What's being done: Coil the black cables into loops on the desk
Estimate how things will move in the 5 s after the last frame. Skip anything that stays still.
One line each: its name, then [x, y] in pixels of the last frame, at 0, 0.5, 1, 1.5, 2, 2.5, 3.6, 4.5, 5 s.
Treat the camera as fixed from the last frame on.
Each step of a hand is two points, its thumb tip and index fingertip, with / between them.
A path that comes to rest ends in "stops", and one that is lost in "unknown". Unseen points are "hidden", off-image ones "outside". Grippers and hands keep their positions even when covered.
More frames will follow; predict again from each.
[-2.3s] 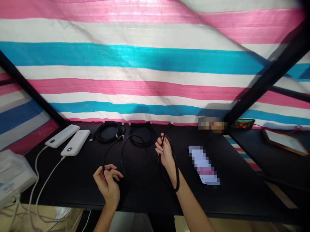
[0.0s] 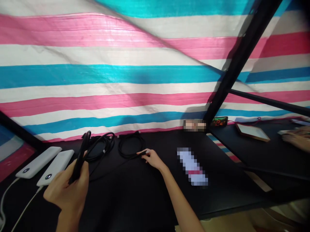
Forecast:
black cable: [87, 161] [124, 170] [130, 162] [144, 141] [134, 143] [133, 154] [136, 174] [133, 183] [134, 182]
left hand: [82, 160]/[80, 157] [120, 157]/[126, 154] [131, 149]/[136, 145] [134, 149]/[125, 142] [133, 150]/[135, 148] [125, 154]/[125, 153] [132, 160]/[133, 156] [129, 172]/[132, 174] [134, 163]/[138, 169]
right hand: [141, 155]/[139, 155] [143, 159]/[138, 141] [138, 150]/[138, 157] [158, 138]/[152, 144] [144, 145]/[138, 158] [142, 147]/[144, 140] [138, 155]/[141, 154] [134, 165]/[132, 155] [135, 162]/[134, 155]

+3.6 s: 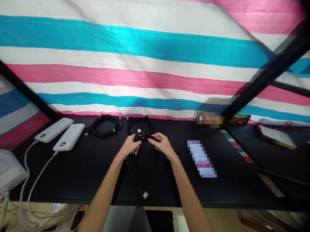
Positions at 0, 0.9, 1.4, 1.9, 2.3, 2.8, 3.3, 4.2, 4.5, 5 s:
black cable: [145, 157] [141, 164] [143, 163] [148, 145] [147, 148] [146, 149] [146, 146] [149, 146] [151, 142] [150, 138]
left hand: [142, 143]/[143, 139] [139, 153]/[141, 156] [144, 146]/[147, 152] [141, 132]/[142, 139] [140, 132]/[137, 144] [141, 133]/[136, 144] [139, 132]/[139, 140] [140, 131]/[144, 138] [142, 133]/[142, 137] [140, 132]/[140, 135]
right hand: [149, 139]/[152, 138] [143, 147]/[142, 138] [145, 145]/[144, 139] [156, 133]/[157, 132] [154, 134]/[156, 140] [154, 135]/[155, 142] [155, 133]/[154, 138] [156, 131]/[154, 128] [160, 129]/[159, 128] [160, 130]/[161, 128]

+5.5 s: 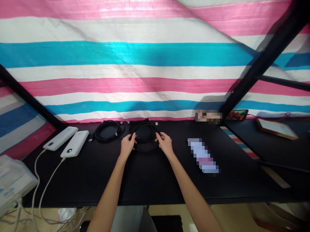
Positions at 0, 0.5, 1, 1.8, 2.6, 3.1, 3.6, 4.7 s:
black cable: [146, 137] [142, 131] stops
left hand: [137, 133]/[137, 137] [132, 132]/[129, 129] [127, 133]/[126, 129] [127, 135]/[128, 133] [135, 130]/[137, 130] [149, 139]/[148, 144] [148, 138]/[150, 142] [145, 137]/[147, 143]
right hand: [157, 133]/[156, 136] [152, 135]/[152, 132] [150, 134]/[151, 130] [152, 135]/[153, 129] [166, 128]/[164, 132] [164, 130]/[165, 143] [164, 130]/[167, 147] [164, 131]/[167, 146]

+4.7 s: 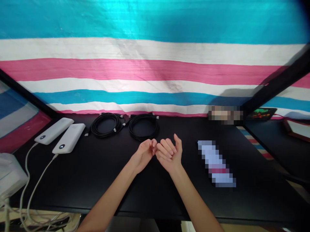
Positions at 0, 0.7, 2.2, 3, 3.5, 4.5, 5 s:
left hand: [148, 142]/[150, 148] [130, 130]/[133, 133] [139, 131]/[140, 132] [137, 130]/[138, 131] [135, 129]/[137, 133] [137, 130]/[138, 135] [140, 131]/[142, 132]
right hand: [173, 135]/[176, 153] [171, 135]/[169, 135] [175, 131]/[176, 142] [175, 130]/[176, 140] stops

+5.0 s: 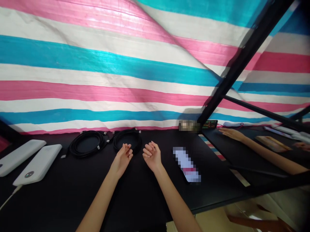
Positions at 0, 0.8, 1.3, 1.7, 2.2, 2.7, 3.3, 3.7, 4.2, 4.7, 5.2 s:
black cable: [87, 144] [87, 144] [87, 144] [87, 144] [87, 144] [87, 144] [87, 144] [85, 146] [81, 146] [70, 147] [61, 147]
left hand: [125, 144]/[126, 145] [122, 144]/[124, 149] [124, 145]/[125, 147] [124, 148]/[119, 150] [97, 144]/[95, 145] [102, 148]/[95, 142] [99, 149]/[99, 143] [102, 150]/[98, 148] [99, 147]/[96, 152] [88, 145]/[92, 141] [84, 144]/[82, 137]

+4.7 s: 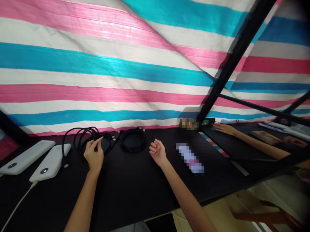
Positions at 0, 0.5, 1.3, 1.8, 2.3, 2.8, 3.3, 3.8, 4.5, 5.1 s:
black cable: [85, 142] [78, 142] [84, 142] [79, 138] [129, 163] [128, 154] [128, 150] [132, 147] [130, 148] [138, 150]
left hand: [100, 141]/[102, 138] [96, 140]/[93, 134] [100, 140]/[87, 136] [102, 141]/[94, 133] [139, 158]/[146, 151] [143, 163]/[147, 156] [127, 151]/[127, 144] [125, 154]/[123, 144] [124, 150]/[118, 141] [130, 148]/[129, 140]
right hand: [155, 139]/[157, 145] [155, 140]/[157, 145] [153, 140]/[156, 145] [148, 142]/[149, 148] [152, 138]/[141, 139] [147, 141]/[144, 139] [148, 140]/[145, 140] [149, 138]/[142, 140] [146, 141]/[142, 141] [146, 144]/[143, 142]

